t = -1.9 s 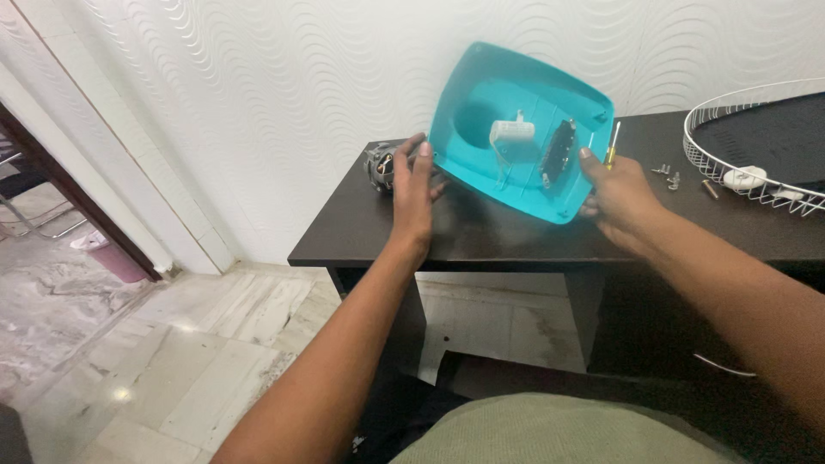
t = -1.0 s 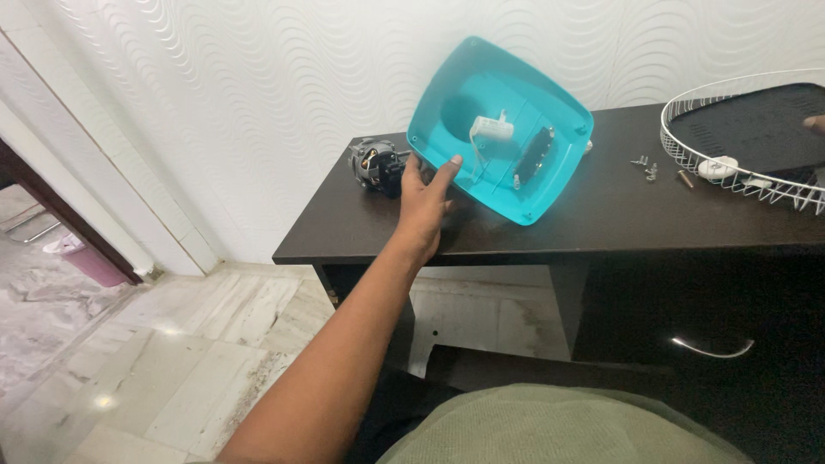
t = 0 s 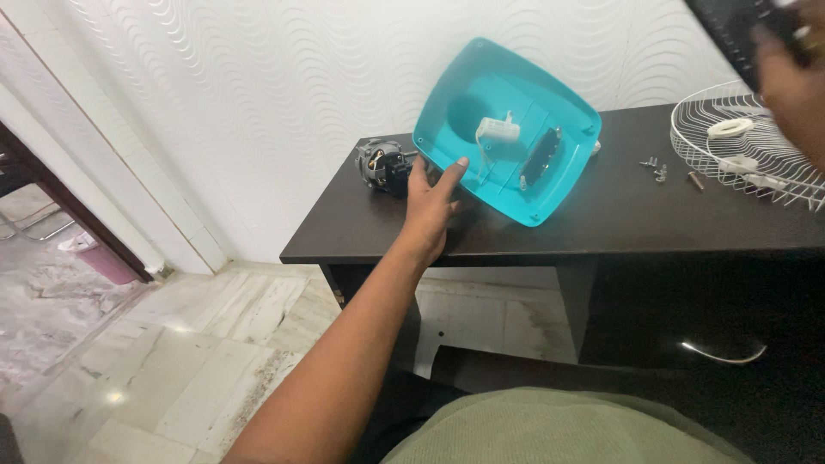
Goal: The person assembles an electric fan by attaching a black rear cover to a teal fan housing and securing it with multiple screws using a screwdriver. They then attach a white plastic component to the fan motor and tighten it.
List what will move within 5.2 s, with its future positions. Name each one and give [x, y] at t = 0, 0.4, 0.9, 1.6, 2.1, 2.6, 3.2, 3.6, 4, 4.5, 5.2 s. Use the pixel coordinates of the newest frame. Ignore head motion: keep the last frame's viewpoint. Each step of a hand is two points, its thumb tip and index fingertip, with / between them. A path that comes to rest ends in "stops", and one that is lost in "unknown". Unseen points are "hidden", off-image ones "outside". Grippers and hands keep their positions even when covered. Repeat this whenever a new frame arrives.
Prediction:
teal plastic fan housing: [507, 131] [479, 191] [476, 195] [434, 83] [446, 70] [476, 140] [468, 101] [454, 99] [451, 99] [509, 209] [514, 214]
black vented cover: [580, 116] [509, 109] [504, 115] [506, 133] [513, 137] [558, 126] [542, 123] [523, 109] [534, 103] [504, 110] [504, 123]
yellow-handled screwdriver: hidden [526, 214] [534, 223] [612, 144] [617, 143] [658, 120] [492, 60] [610, 51] [623, 130] [604, 99] [599, 113]
left hand: [462, 161]/[439, 145] [433, 150]/[445, 149] [457, 142]/[442, 140] [466, 134]/[456, 130] [480, 143]/[466, 141] [452, 136]/[430, 118] [474, 146]/[479, 136] [466, 143]/[472, 140] [459, 141]/[464, 137] [429, 133]/[439, 119] [444, 134]/[420, 108]

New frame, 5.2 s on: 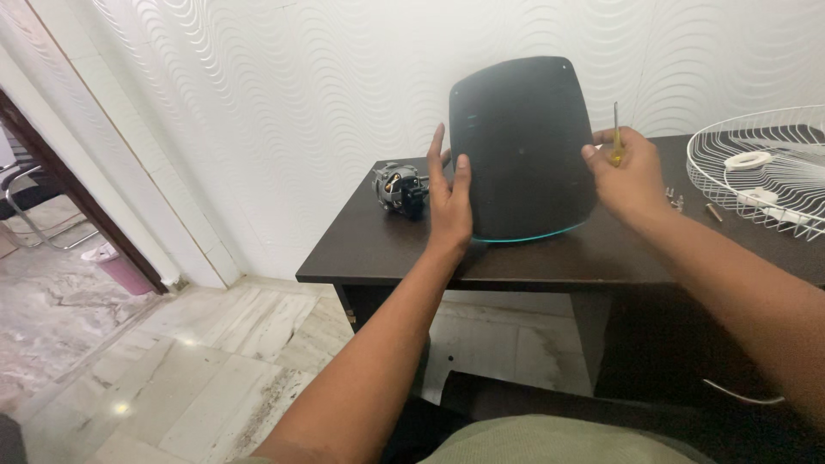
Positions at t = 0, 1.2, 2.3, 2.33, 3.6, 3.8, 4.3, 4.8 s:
teal plastic fan housing: [528, 237] hidden [439, 130] [440, 130] [552, 242] [565, 242] [552, 242] [585, 85]
yellow-handled screwdriver: [616, 142] [609, 163] [601, 170] [601, 170] [610, 161] [614, 159] [607, 162] [612, 169]
left hand: [462, 157]/[439, 130] [476, 158]/[449, 149] [475, 155]/[461, 160] [474, 154]/[463, 159] [512, 179]/[452, 133] [502, 172]/[445, 120] [478, 150]/[449, 116] [483, 158]/[451, 122]
right hand: [587, 151]/[595, 143] [582, 162]/[581, 158] [567, 173]/[573, 173] [566, 172]/[573, 175] [587, 154]/[590, 138] [588, 162]/[593, 126] [589, 162]/[603, 121] [590, 165]/[602, 126]

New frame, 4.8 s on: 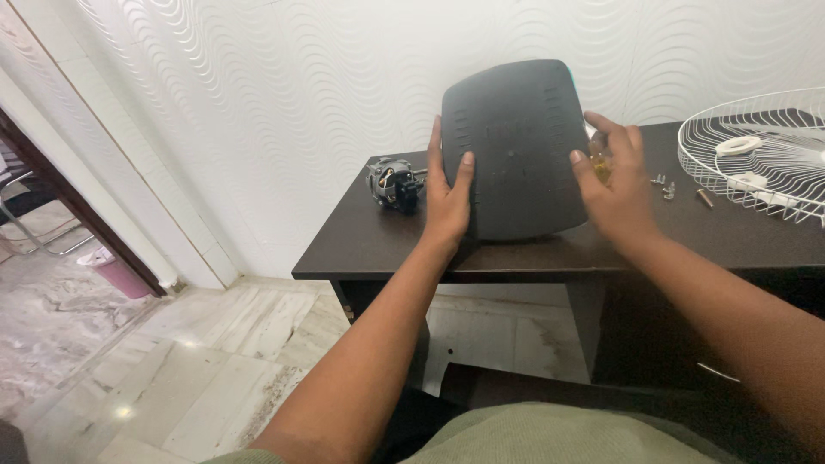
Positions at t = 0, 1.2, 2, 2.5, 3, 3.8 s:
teal plastic fan housing: [570, 77] hidden [488, 78] hidden hidden hidden
black vented cover: [513, 150] [518, 153] [515, 154] [514, 154] [496, 151] [495, 152]
yellow-handled screwdriver: [599, 160] [606, 148] [606, 88] [593, 78] [565, 142] [566, 180]
left hand: [472, 153]/[439, 119] [485, 168]/[450, 134] [481, 173]/[460, 138] [453, 133]/[463, 127] [443, 131]/[434, 133] [474, 199]/[461, 177]
right hand: [577, 157]/[588, 118] [567, 165]/[576, 145] [564, 104]/[567, 91] [560, 76]/[565, 101] [542, 151]/[548, 150] [543, 185]/[555, 183]

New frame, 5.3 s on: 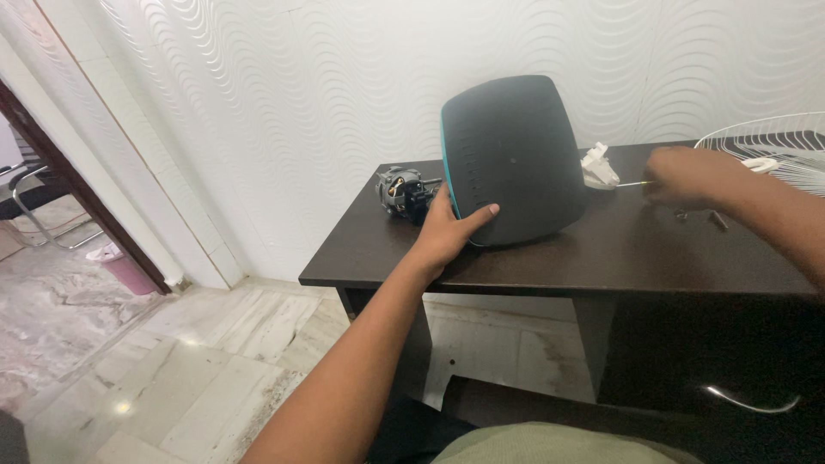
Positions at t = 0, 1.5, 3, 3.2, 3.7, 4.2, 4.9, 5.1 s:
yellow-handled screwdriver: [641, 183] [642, 183] [599, 189] stops
right hand: [654, 201]/[660, 199] [607, 182]/[607, 186] [580, 191]/[582, 208] stops

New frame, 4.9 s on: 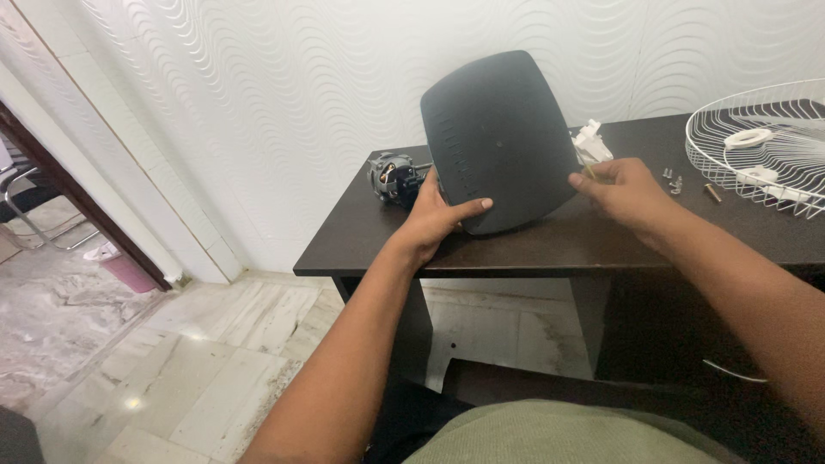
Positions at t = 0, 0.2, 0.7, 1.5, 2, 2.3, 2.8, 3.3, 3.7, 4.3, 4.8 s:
yellow-handled screwdriver: [588, 170] [587, 168] [607, 159] [549, 180] [517, 192] [514, 197] [508, 200] [506, 202] [504, 203] [526, 209] [519, 195]
small metal screw: hidden hidden hidden [524, 206] [490, 212] [488, 214] hidden hidden hidden [488, 207] [490, 206]
left hand: [491, 206]/[449, 163] [489, 204]/[449, 164] [493, 192]/[456, 150] [489, 190]/[458, 154] [489, 187]/[461, 158] stops
right hand: [571, 177]/[572, 189] [569, 176]/[572, 188] [595, 178]/[583, 169] [533, 206]/[529, 194] [497, 213]/[499, 203] [496, 214]/[499, 203] [491, 213]/[496, 203] [487, 216]/[500, 207] [492, 217]/[499, 203] [534, 217]/[533, 202] [524, 203]/[515, 191]

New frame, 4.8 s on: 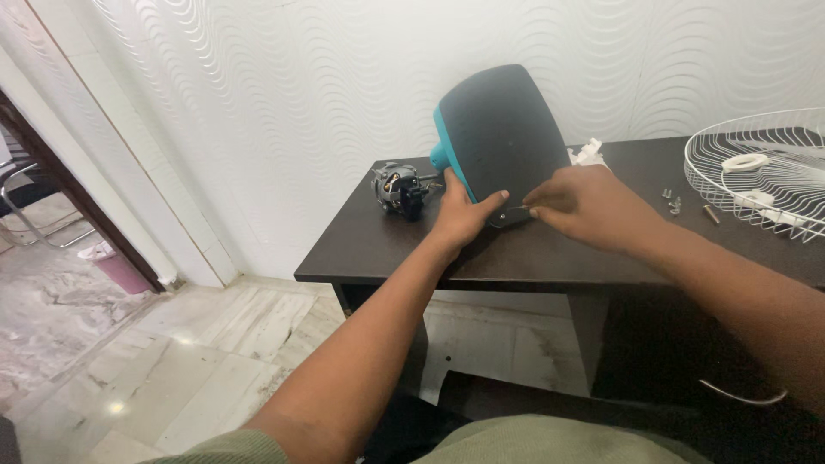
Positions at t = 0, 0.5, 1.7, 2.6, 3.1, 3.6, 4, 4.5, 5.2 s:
right hand: [535, 213]/[527, 201] [528, 214]/[524, 207] [527, 212]/[552, 206] [535, 213]/[554, 198] [535, 216]/[543, 191] [530, 211]/[552, 201] [528, 216]/[547, 200] [525, 217]/[547, 202] [528, 226]/[532, 200]

